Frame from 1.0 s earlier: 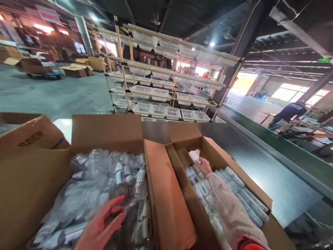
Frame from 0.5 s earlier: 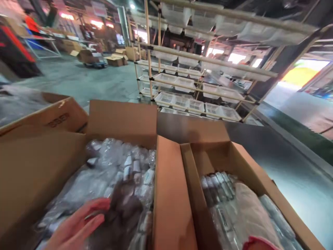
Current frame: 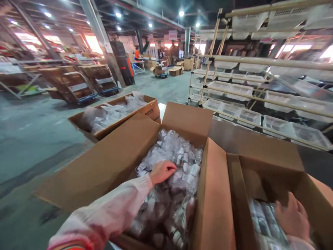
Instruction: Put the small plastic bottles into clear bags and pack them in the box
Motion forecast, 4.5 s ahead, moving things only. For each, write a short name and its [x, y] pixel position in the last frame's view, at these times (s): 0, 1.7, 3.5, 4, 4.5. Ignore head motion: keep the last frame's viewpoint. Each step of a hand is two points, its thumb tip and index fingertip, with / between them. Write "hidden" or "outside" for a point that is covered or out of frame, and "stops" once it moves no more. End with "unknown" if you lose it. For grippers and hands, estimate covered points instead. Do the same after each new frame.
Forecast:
small white bottle in clear bubble bag: hidden [174, 172] [194, 201] [332, 241] [306, 224]
left hand: [175, 171]/[178, 172] [173, 185]/[179, 183] [182, 208]/[184, 191] unknown
right hand: [278, 195]/[285, 187] [185, 186]/[182, 180] [198, 217]/[203, 208] [329, 228]/[328, 231] [304, 209]/[309, 210]

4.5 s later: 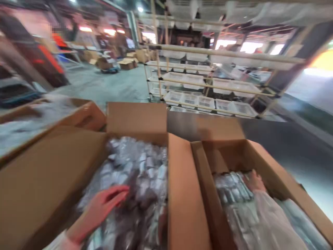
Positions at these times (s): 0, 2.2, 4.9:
small white bottle in clear bubble bag: hidden [118, 246] [99, 247]
left hand: [127, 192]/[129, 190] outside unknown
right hand: [246, 168]/[249, 166] [132, 244]/[128, 236] outside

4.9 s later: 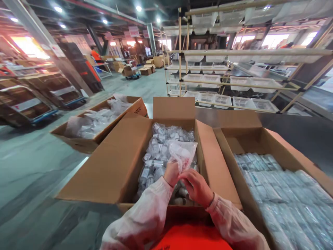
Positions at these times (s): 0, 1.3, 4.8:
small white bottle in clear bubble bag: [182, 156] [178, 197] hidden
right hand: [184, 179]/[178, 180] [196, 201]/[188, 183] [187, 177]/[185, 172]

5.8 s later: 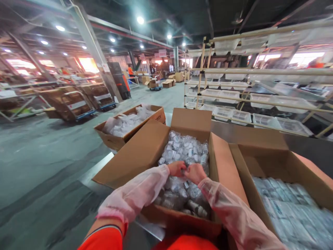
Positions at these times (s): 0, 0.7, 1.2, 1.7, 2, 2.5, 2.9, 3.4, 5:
small white bottle in clear bubble bag: [180, 181] [199, 167] [189, 190] [191, 194] [189, 181] [196, 170] [199, 161] [203, 172] hidden
left hand: [185, 176]/[184, 173] [197, 162]/[201, 152] [195, 185]/[198, 174] unknown
right hand: [187, 172]/[187, 175] [204, 158]/[197, 147] [195, 166]/[198, 166] [194, 176]/[193, 174] [198, 176]/[197, 160] [203, 173]/[204, 176] [214, 177]/[207, 163] [212, 181]/[208, 171] unknown

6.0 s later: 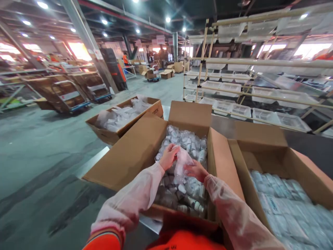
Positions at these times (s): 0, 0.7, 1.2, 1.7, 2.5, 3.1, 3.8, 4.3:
small white bottle in clear bubble bag: [182, 164] [185, 162] [182, 170] [185, 181] [187, 184] [191, 167] [198, 165] [198, 179]
left hand: [181, 147]/[177, 150] [176, 155]/[178, 153] [173, 169]/[176, 162] [183, 175]/[183, 166] [180, 172]/[184, 169] [191, 146]/[190, 144] [186, 153]/[188, 166] [194, 185]/[197, 177]
right hand: [183, 167]/[183, 163] [185, 166]/[183, 165] [185, 176]/[183, 171] [190, 168]/[190, 168] [197, 174]/[195, 177] [195, 172]/[197, 169] [197, 185]/[195, 176] [208, 179]/[204, 178]

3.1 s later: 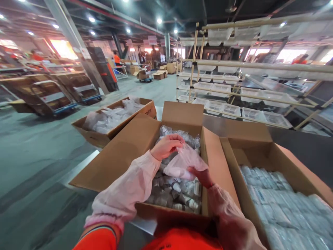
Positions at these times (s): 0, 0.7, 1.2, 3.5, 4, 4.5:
small white bottle in clear bubble bag: [184, 164] [191, 162] [191, 176] hidden hidden hidden
left hand: [184, 143]/[183, 142] [179, 151]/[182, 163] [187, 181]/[190, 174] unknown
right hand: [189, 168]/[190, 166] [190, 181]/[189, 173] [200, 175]/[197, 174] [189, 178]/[187, 182] stops

